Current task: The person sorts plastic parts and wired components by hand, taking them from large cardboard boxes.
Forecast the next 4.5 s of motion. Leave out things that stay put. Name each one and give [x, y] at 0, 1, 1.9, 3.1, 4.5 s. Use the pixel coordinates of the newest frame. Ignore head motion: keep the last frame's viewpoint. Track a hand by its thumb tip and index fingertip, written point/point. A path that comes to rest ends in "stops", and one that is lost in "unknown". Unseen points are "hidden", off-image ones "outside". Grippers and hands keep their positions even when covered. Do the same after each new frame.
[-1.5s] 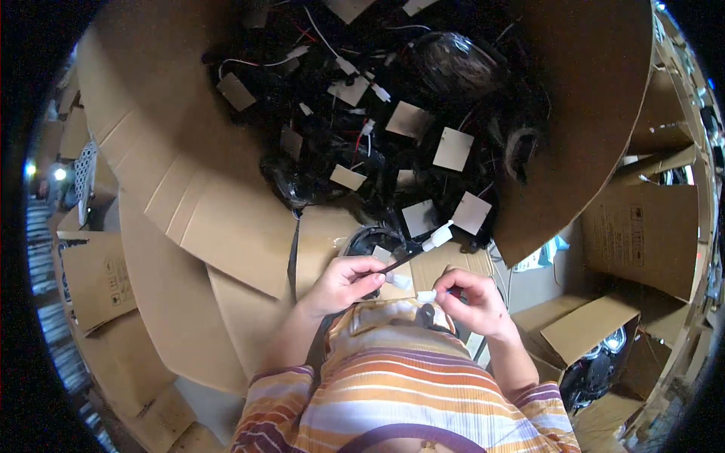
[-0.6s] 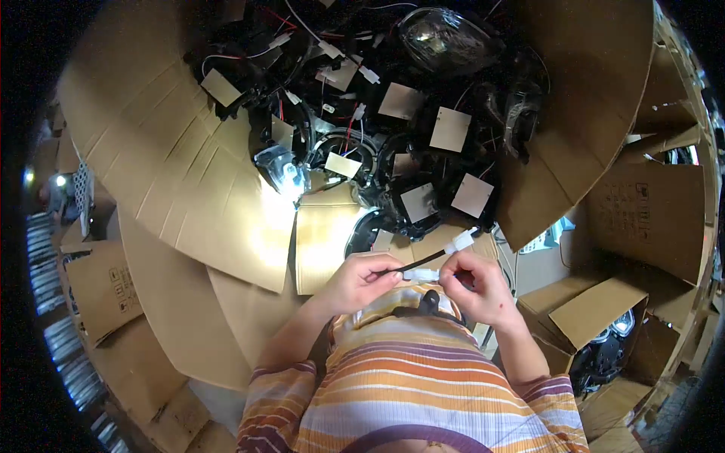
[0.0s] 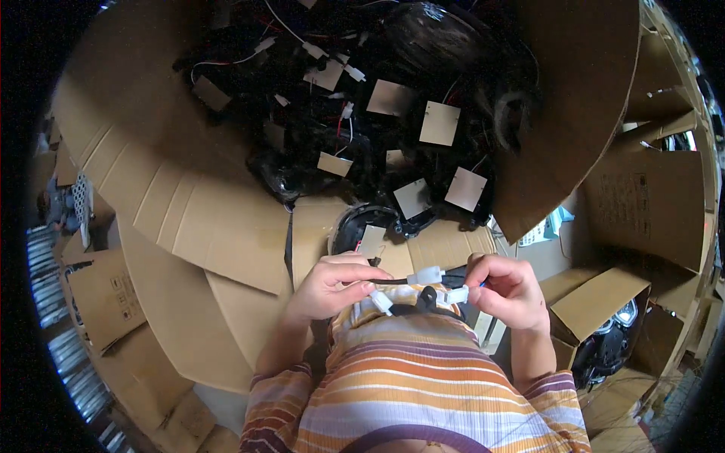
white test plug with lead: [457, 296] [463, 293] [428, 299] [413, 303] [449, 261]
black wired lamp unit: [365, 234] [192, 309] [194, 283] [194, 283] hidden
black wired lamp unit: [211, 94] [211, 94] [198, 97] [324, 245] [381, 249]
left hand: [373, 288]/[387, 278] [120, 386]/[109, 365] [197, 104]/[185, 96] [308, 236]/[327, 233] [387, 266]/[396, 241]
right hand: [470, 294]/[470, 295] [479, 292]/[477, 294] [441, 297]/[440, 299] [427, 303]/[425, 304] [463, 261]/[462, 268]

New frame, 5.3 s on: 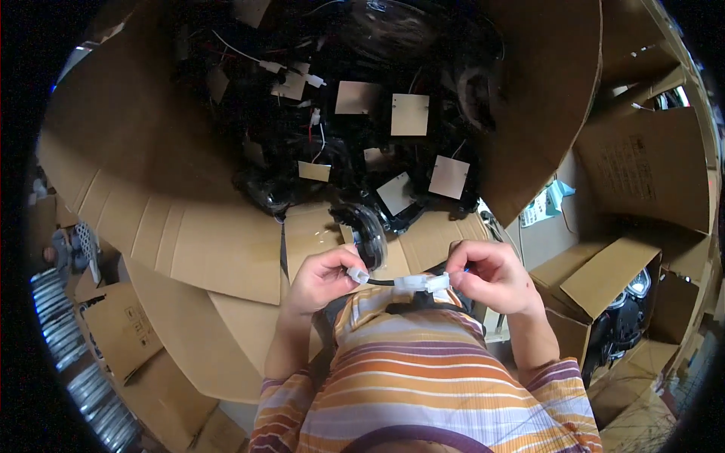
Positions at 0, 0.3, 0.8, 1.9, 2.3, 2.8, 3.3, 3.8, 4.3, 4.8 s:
white test plug with lead: [438, 282] [437, 282] [429, 267] [425, 285] [445, 286] [461, 289] [425, 309] [412, 296] [414, 266] [415, 254]
black wired lamp unit: [476, 95] [476, 95] [476, 95] [476, 95] [474, 70] [458, 93] [338, 229] [361, 241] [355, 224] [350, 217]
left hand: [358, 282]/[363, 273] [355, 279]/[361, 274] [357, 278]/[363, 272] [167, 302]/[167, 296] [530, 86]/[522, 79] [485, 58]/[471, 54] [353, 209]/[367, 208] [371, 255]/[390, 244] [375, 255]/[387, 231] [375, 247]/[388, 226]
right hand: [454, 278]/[452, 280] [454, 280]/[455, 280] [445, 266]/[447, 265] [442, 284]/[438, 280] [461, 288]/[455, 284] [476, 294]/[471, 289] [441, 309]/[441, 309] [429, 295]/[429, 293] [427, 268]/[424, 268] [425, 254]/[423, 258]

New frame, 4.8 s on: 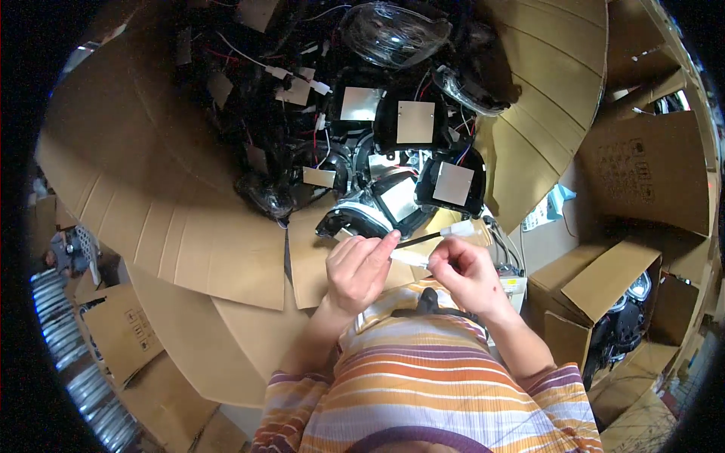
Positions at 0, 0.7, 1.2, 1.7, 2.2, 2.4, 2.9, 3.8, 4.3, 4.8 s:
white test plug with lead: [421, 262] [453, 283] [450, 275] [471, 282] [453, 295] [457, 288] [475, 294] [449, 304] [432, 299] [414, 311]
black wired lamp unit: [356, 224] [361, 236] [363, 236] [226, 328] hidden hidden hidden hidden hidden hidden
black wired lamp unit: [453, 183] [453, 183] [453, 183] [453, 183] [453, 183] [453, 183] [451, 189] [368, 267] [344, 240] [362, 253]
left hand: [381, 255]/[394, 234] [369, 273]/[377, 267] [377, 281]/[385, 277] [137, 406]/[134, 396] [203, 303]/[205, 301] [192, 324]/[193, 318] [461, 169]/[448, 167] [361, 259]/[358, 257] [355, 252]/[354, 243] [366, 271]/[360, 231]
right hand: [431, 262]/[429, 265] [469, 280]/[468, 280] [465, 276]/[467, 278] [488, 279]/[487, 282] [472, 291]/[471, 291] [473, 287]/[472, 286] [488, 294]/[486, 294] [468, 302]/[465, 301] [450, 296]/[450, 296] [431, 308]/[432, 306]

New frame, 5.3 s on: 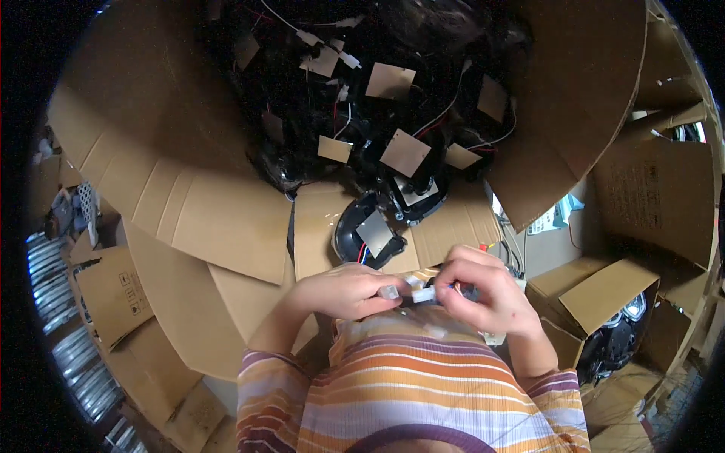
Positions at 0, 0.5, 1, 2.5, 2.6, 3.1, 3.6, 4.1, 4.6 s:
white test plug with lead: [424, 296] [415, 284] [414, 276] [428, 266] [442, 266] [436, 295] [430, 288] [442, 292] [429, 293]
black wired lamp unit: [368, 231] [370, 244] [367, 231] [362, 210] [359, 212] [190, 293] hidden hidden hidden
black wired lamp unit: [404, 153] [404, 153] [404, 153] [404, 153] [404, 153] [404, 153] [404, 153] [400, 169] [354, 224]
left hand: [392, 301]/[406, 286] [399, 306]/[396, 297] [400, 292]/[390, 290] [370, 266]/[379, 254] [351, 273]/[355, 260] [130, 304]/[129, 301] [331, 213]/[328, 198] [413, 158]/[406, 153] [380, 228]/[396, 217]
right hand: [446, 296]/[447, 289] [433, 286]/[440, 281] [429, 278]/[431, 274] [440, 269]/[437, 276] [455, 267]/[454, 276] [452, 297]/[452, 298] [447, 294]/[446, 294] [457, 293]/[456, 296] [445, 294]/[445, 295]

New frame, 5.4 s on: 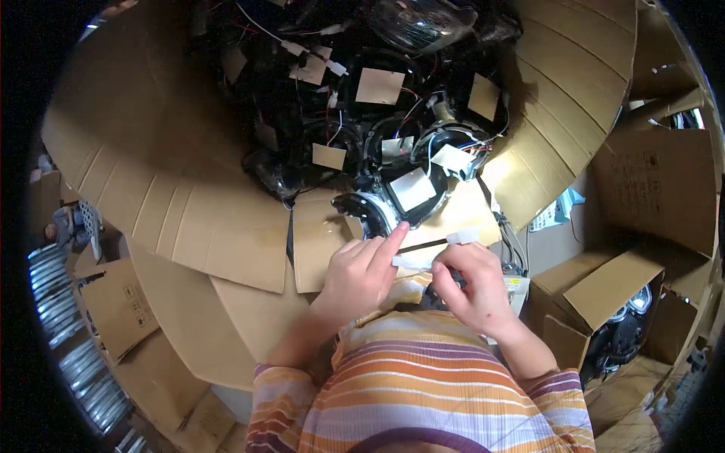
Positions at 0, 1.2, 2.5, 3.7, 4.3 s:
white test plug with lead: [423, 265] [460, 290] [459, 282] [472, 279] [479, 279]
black wired lamp unit: [366, 216] [384, 226] [378, 236] hidden hidden
black wired lamp unit: [412, 190] [412, 190] [412, 190] [423, 190] [401, 228]
left hand: [383, 264]/[404, 227] [378, 273]/[383, 266] [343, 276]/[338, 296] [425, 194]/[415, 188] [409, 207]/[400, 202]
right hand: [439, 268]/[442, 272] [476, 289]/[475, 292] [475, 282]/[476, 283] [485, 281]/[485, 281] [495, 282]/[494, 284]

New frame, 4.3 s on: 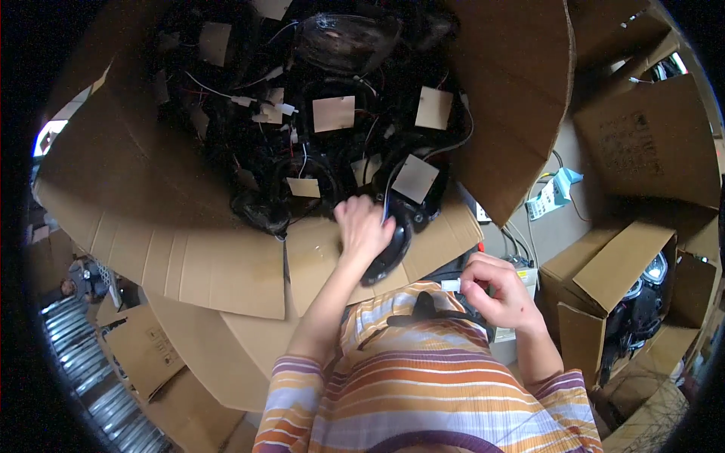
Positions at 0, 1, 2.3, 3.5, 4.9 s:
white test plug with lead: [451, 285] [429, 332] [399, 315] [418, 291] [401, 302]
black wired lamp unit: [379, 243] [328, 249] [345, 264] [339, 248] hidden
left hand: [389, 221]/[380, 217] [357, 267]/[364, 251] [382, 329]/[384, 330] [365, 291]/[369, 282] [225, 328]/[230, 328]
right hand: [468, 286]/[468, 288] [445, 330]/[449, 331] [416, 317]/[422, 315] [436, 296]/[438, 298] [416, 311]/[413, 304]

